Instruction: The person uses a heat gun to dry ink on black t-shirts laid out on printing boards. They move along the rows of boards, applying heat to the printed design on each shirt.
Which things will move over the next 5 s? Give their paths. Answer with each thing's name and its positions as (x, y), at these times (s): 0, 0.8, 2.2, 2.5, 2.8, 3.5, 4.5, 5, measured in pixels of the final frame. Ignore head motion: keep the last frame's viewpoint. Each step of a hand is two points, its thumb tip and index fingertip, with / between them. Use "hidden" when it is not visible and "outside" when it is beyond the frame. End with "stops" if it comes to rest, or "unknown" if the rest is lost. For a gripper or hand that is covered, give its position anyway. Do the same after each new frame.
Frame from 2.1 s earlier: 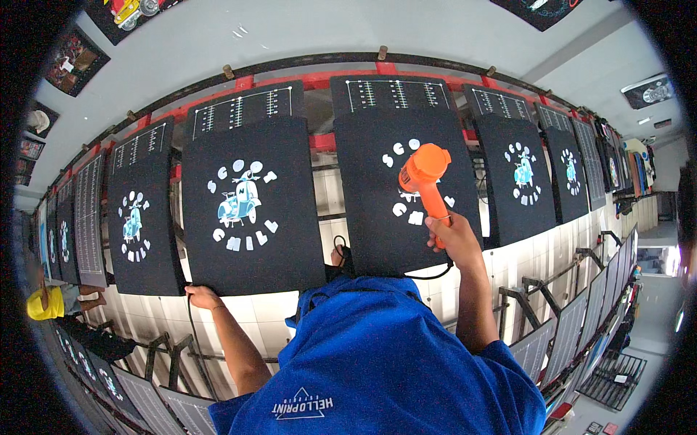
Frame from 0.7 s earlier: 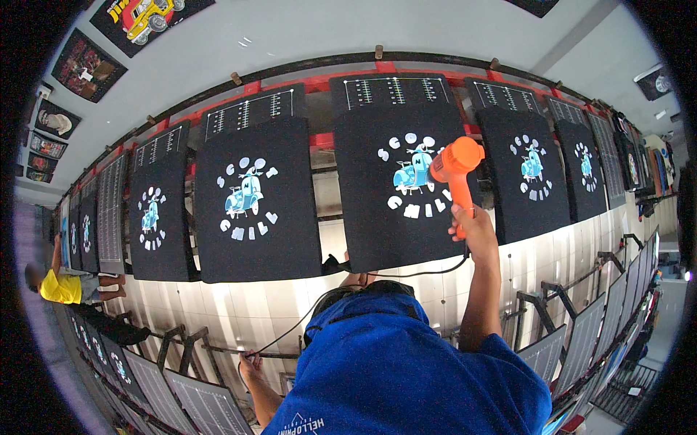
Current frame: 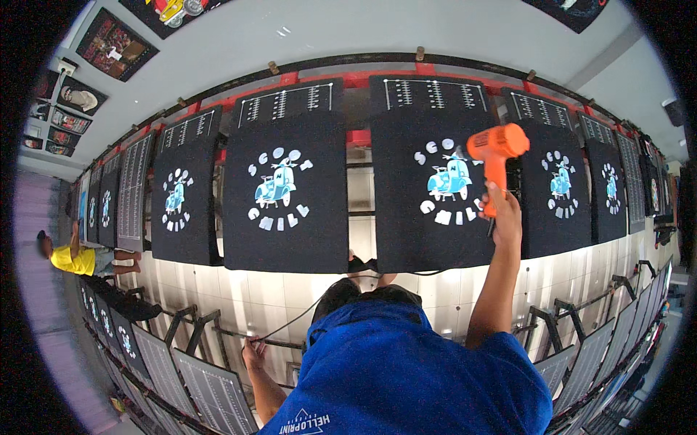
orange heat gun: (495, 152) (289, 150) (267, 150) (262, 149) (264, 149) (267, 154) (269, 169) (270, 176)
black power cord: (290, 322) (194, 268) (173, 284) stops
left hand: (244, 337)/(254, 337) (165, 272)/(172, 269) (170, 256)/(183, 258) stops
right hand: (493, 183)/(488, 188) (282, 176)/(289, 183) (261, 183)/(272, 188) (258, 183)/(268, 189) (260, 183)/(270, 189) (265, 185)/(272, 194) (265, 203)/(275, 207) (265, 212)/(274, 217)

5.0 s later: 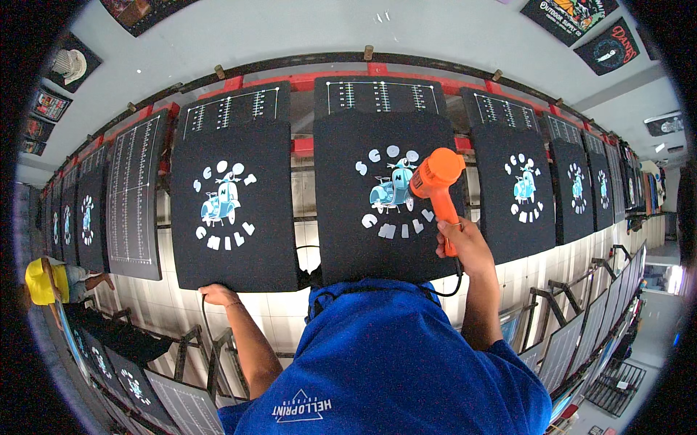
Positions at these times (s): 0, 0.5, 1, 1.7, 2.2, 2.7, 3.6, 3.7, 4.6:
orange heat gun: (438, 182) (429, 187) (422, 186) (435, 177) (414, 171) (406, 169) (411, 182) (409, 187) (392, 181)
black power cord: (206, 320) (207, 322) (206, 323) (202, 331) (172, 321) (182, 311) stops
left hand: (197, 287)/(211, 283) (197, 288)/(212, 284) (197, 288)/(212, 285) (194, 295)/(204, 292) (163, 291)/(170, 284) (172, 272)/(181, 273) stops
right hand: (442, 222)/(437, 226) (438, 230)/(434, 230) (432, 229)/(429, 231) (435, 215)/(430, 219) (415, 210)/(412, 222) (410, 206)/(407, 217) (413, 223)/(410, 229) (410, 227)/(408, 232) (396, 225)/(395, 229)

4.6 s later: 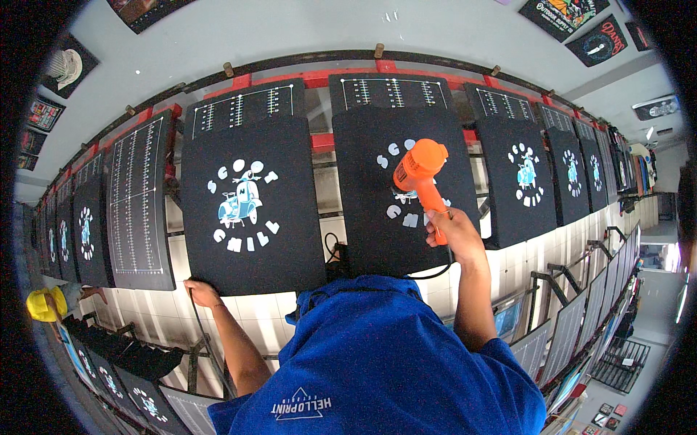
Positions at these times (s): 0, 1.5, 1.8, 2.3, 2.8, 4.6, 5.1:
orange heat gun: (421, 172) (439, 170) (454, 180) (441, 165) (459, 167) (226, 163) (228, 170)
black power cord: (198, 320) (266, 314) (274, 321) (266, 317) (233, 316) (190, 299) (218, 308)
left hand: (184, 279)/(189, 279) (225, 338)/(238, 335) (229, 349)/(243, 348) (230, 343)/(242, 341) (188, 339)/(196, 331) (157, 316)/(163, 308) (188, 338)/(195, 333)
right hand: (429, 212)/(425, 216) (450, 207)/(442, 214) (463, 218)/(456, 223) (450, 201)/(443, 207) (449, 201)/(447, 202) (228, 201)/(239, 207) (232, 208)/(242, 215)

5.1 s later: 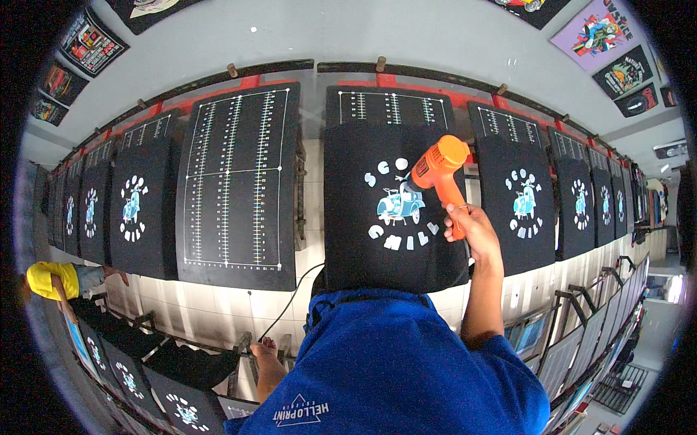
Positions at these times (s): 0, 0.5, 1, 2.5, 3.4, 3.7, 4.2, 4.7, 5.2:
orange heat gun: (441, 170) (441, 181) (445, 196) (446, 196) (437, 201) (440, 193) (416, 185) (417, 189) (421, 205)
black power cord: (285, 308) (244, 303) (230, 310) (320, 332) (253, 327) stops
left hand: (251, 341)/(262, 335) (202, 321)/(210, 322) (115, 380)/(102, 346) unknown
right hand: (447, 205)/(446, 213) (447, 221)/(444, 227) (448, 236)/(444, 240) (446, 235)/(440, 241) (440, 238)/(437, 246) (437, 230)/(434, 237) (416, 224)/(414, 231) (416, 229)/(415, 237) (418, 248)/(416, 250)

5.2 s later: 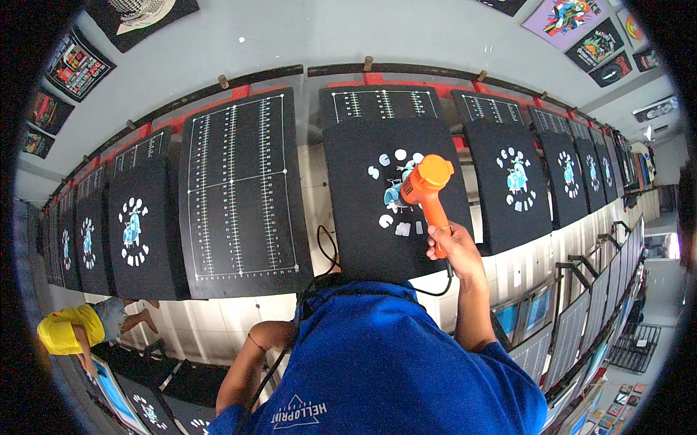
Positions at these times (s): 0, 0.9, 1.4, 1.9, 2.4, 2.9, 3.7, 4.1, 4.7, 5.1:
orange heat gun: (428, 187) (408, 184) (412, 174) (413, 178) (437, 188) (202, 228) (105, 209) (107, 209) stops
black power cord: (297, 321) (297, 321) (297, 321) (297, 321) (297, 321) (297, 321) (135, 369) (109, 352) (105, 353) (109, 358)
left hand: (295, 347)/(302, 336) (304, 354)/(312, 341) (328, 370)/(323, 366) (346, 394)/(343, 392) outside outside outside/(147, 434) (128, 425)/(124, 422) outside outside
right hand: (432, 227)/(429, 231) (419, 226)/(418, 227) (425, 212)/(424, 215) (432, 213)/(430, 217) (449, 217)/(443, 221) (234, 264)/(231, 254) (112, 218)/(119, 216) (113, 219)/(120, 217) stops

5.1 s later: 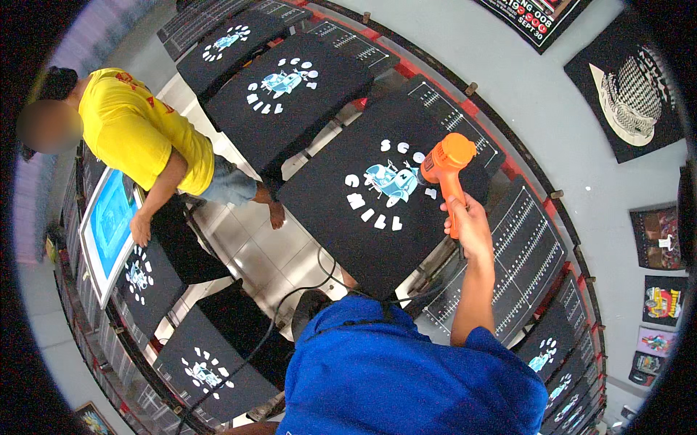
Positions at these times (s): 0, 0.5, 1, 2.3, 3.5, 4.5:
orange heat gun: (448, 166) (435, 166) (420, 170) (412, 177) (405, 152) (388, 150)
black power cord: (267, 332) (269, 331) (262, 322) (254, 316) stops
left hand: (150, 431)/(138, 419) outside/(138, 423) outside/(139, 430) outside/(150, 406) (163, 434)/(154, 397) (165, 431)/(159, 396)
right hand: (452, 196)/(446, 196) (444, 196)/(438, 196) (432, 201)/(426, 197) (427, 209)/(422, 204) (417, 180)/(412, 184) (400, 179)/(398, 179)

